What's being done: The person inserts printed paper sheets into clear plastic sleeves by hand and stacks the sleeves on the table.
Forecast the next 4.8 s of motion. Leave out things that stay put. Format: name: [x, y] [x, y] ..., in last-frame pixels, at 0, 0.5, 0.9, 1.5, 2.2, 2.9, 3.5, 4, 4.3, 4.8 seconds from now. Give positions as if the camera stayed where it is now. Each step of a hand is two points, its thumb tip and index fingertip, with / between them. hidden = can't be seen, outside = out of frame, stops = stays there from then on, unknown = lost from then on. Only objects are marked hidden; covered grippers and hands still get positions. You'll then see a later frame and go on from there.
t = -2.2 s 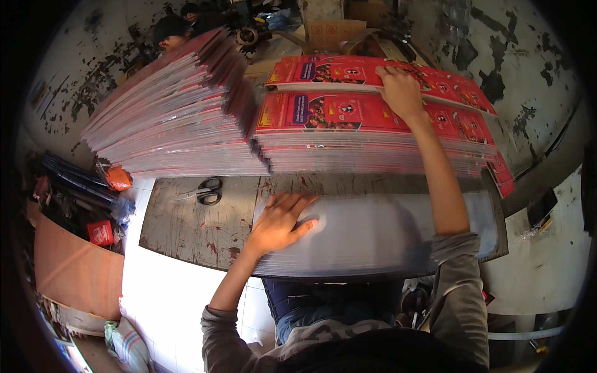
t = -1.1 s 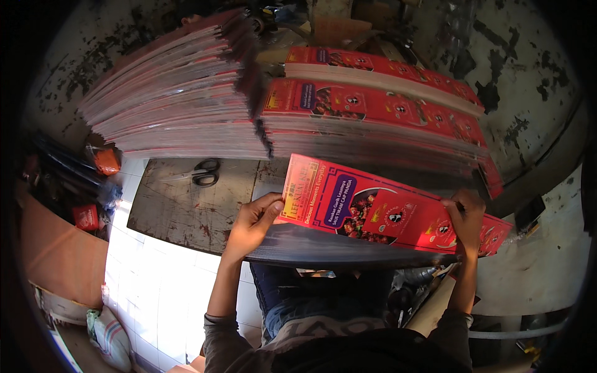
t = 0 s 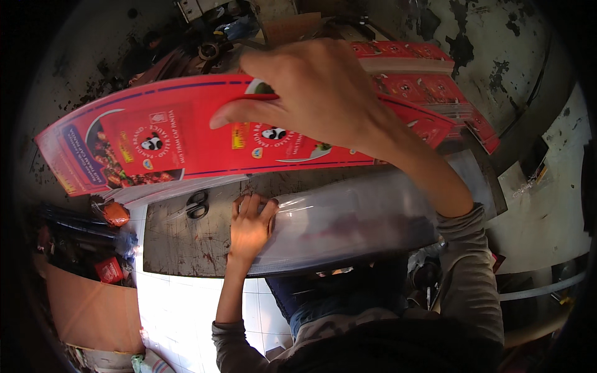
red printed paper sheet: [252, 126] [181, 131] [271, 151] [367, 167] [371, 165] [373, 166] [358, 173] [359, 181] [348, 168] [348, 165]
clear plastic sleeve: [368, 210] [369, 218] [352, 218] [344, 216] [344, 216] [351, 213] [356, 219] [360, 224] [357, 214] [351, 214]
left hand: [275, 212]/[275, 205] [268, 212]/[267, 206] [264, 203]/[260, 202] [261, 204]/[246, 188] [258, 206]/[245, 195] [256, 211]/[249, 193] [249, 215]/[264, 211] [267, 231]/[272, 226] [252, 212]/[259, 216] [250, 210]/[257, 211]
right hand: [232, 130]/[268, 91] [127, 109]/[171, 102] [266, 143]/[292, 123] [371, 157]/[396, 142] [381, 155]/[405, 141] [387, 155]/[409, 139] [345, 174]/[357, 146] [312, 182]/[323, 152] [311, 172]/[321, 140] [315, 170]/[330, 141]

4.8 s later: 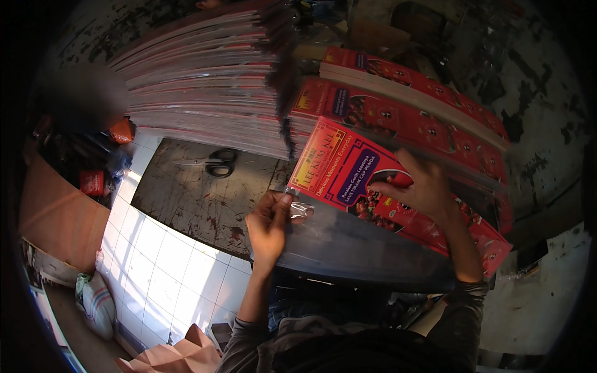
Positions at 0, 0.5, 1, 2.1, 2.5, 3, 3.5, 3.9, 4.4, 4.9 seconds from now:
red printed paper sheet: [406, 198] [411, 206] [409, 218] [413, 210] [402, 238] [386, 231] [392, 231] [393, 229] [389, 235] [385, 235]
clear plastic sleeve: [382, 241] [387, 244] [389, 251] [388, 237] [386, 246] [383, 239] [391, 235] [393, 231] [389, 235] [385, 233]
left hand: [288, 195]/[293, 198] [292, 192]/[297, 196] [259, 184]/[267, 183] [289, 203]/[302, 211] [286, 203]/[293, 204] [301, 208]/[300, 185] [306, 208]/[303, 182] [303, 194]/[298, 183] [302, 189]/[299, 185] [302, 186]/[297, 182]
right hand: [374, 187]/[400, 168] [377, 192]/[400, 172] [356, 219]/[373, 193] [363, 206]/[387, 174] [350, 237]/[360, 201] [449, 235]/[460, 215] [455, 230]/[469, 223] [458, 228]/[469, 225] [460, 228]/[468, 227] [464, 223]/[469, 224]

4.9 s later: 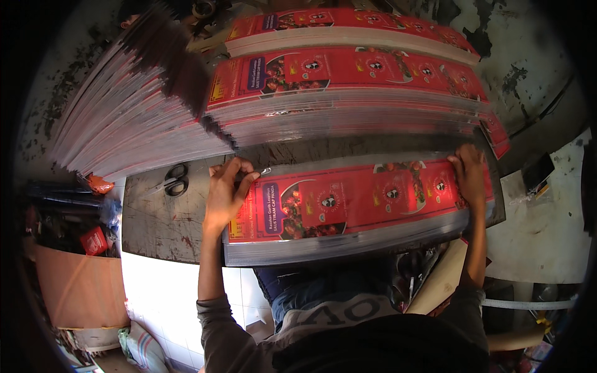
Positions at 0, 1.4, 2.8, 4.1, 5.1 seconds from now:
red printed paper sheet: [359, 198] [356, 69] [347, 66] stops
clear plastic sleeve: [359, 196] [356, 69] [347, 66] stops
red printed paper sheet: [354, 19] [354, 19] [354, 19] [358, 23] [365, 118]
left hand: [254, 176]/[247, 174] [269, 116]/[251, 84] [260, 119]/[248, 92] unknown
right hand: [452, 158]/[458, 158] [413, 66]/[422, 67] [353, 104]/[367, 52] [351, 30]/[354, 9] [396, 147]/[387, 133]

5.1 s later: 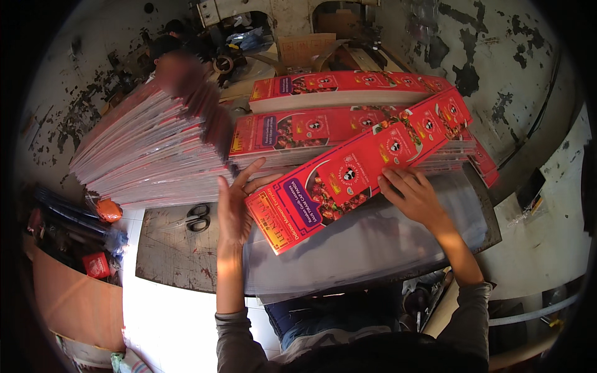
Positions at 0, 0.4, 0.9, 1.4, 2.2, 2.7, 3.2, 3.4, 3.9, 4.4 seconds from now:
red printed paper sheet: [364, 168] [370, 209] [389, 184] [371, 209] [372, 187] [314, 124] [219, 200] [266, 180] [370, 204] [364, 207]
clear plastic sleeve: [368, 244] [368, 244] [368, 244] [363, 259] [365, 252] [362, 244] [368, 251] [366, 250] [359, 250] [354, 251]
left hand: [244, 181]/[260, 161] [242, 225]/[227, 192] [244, 227]/[235, 203] [277, 250]/[267, 236] [273, 238]/[268, 231] [275, 247]/[280, 242] [267, 243]/[271, 232] [273, 236]/[277, 228] [282, 238]/[268, 234] [244, 223]/[231, 209]
right hand: [391, 190]/[382, 179] [399, 220]/[394, 190] [408, 222]/[411, 169] [395, 240]/[392, 189] [389, 224]/[390, 174] [329, 189]/[345, 80] [207, 241]/[187, 149] [268, 223]/[254, 138] [384, 208]/[386, 175] [385, 210]/[393, 184]

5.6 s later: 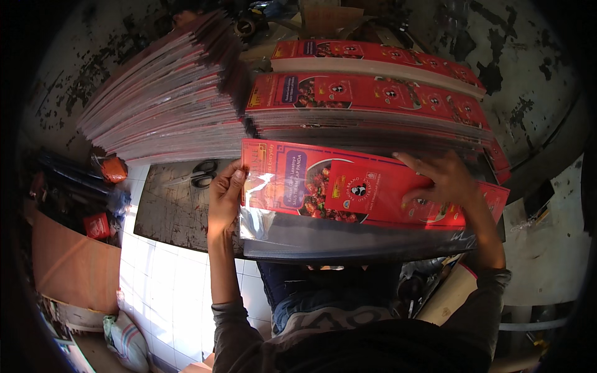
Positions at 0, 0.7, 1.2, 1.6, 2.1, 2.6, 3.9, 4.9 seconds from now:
red printed paper sheet: [382, 189] [378, 186] [378, 186] [378, 186] [378, 186] [378, 186] [378, 186] [373, 199]
black-handled scissors: [198, 174] [198, 184] [203, 190] [322, 231] [515, 194] [487, 164] [484, 169] [484, 169]
left hand: [238, 168]/[251, 161] [221, 198]/[206, 174] [214, 197]/[199, 182] [346, 279]/[353, 277] [327, 269]/[321, 236] [341, 267]/[346, 248] [378, 295]/[386, 273] [252, 178]/[261, 179]
right hand: [404, 202]/[396, 156] [373, 196]/[369, 172] [381, 233]/[376, 208] [374, 250]/[333, 231] [510, 188]/[511, 186] [487, 165]/[488, 156] [382, 109]/[374, 108] [377, 205]/[384, 169]

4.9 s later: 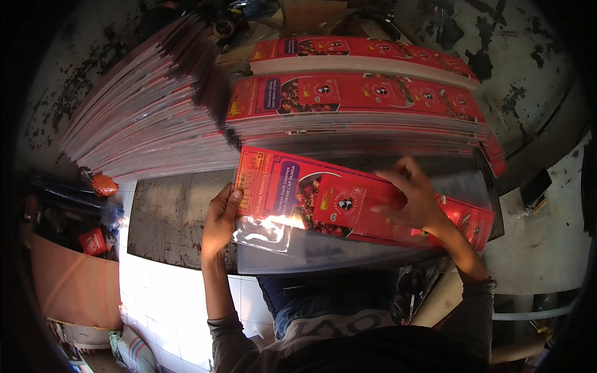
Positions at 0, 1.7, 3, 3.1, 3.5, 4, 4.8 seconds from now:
red printed paper sheet: [368, 205] [348, 208] [363, 85] [367, 91] [367, 91] [371, 94] [379, 107]
clear plastic sleeve: [359, 219] [347, 211] [363, 82] [367, 91] [367, 91] [371, 94] [380, 105]
bundle of sleeved red sheets: [356, 111] [356, 111] [356, 111] [356, 111] [356, 111] [373, 109] [378, 111]
left hand: [240, 191]/[250, 191] [257, 207]/[240, 183] [231, 67]/[219, 59] [279, 86]/[269, 64] [277, 143]/[275, 117] [278, 139]/[271, 118] [264, 139]/[231, 103]
right hand: [373, 212]/[378, 172] [432, 202]/[450, 175] [467, 67]/[474, 73] [461, 69]/[469, 70] [471, 100]/[475, 124] [486, 101]/[480, 119] [488, 122]/[480, 116]

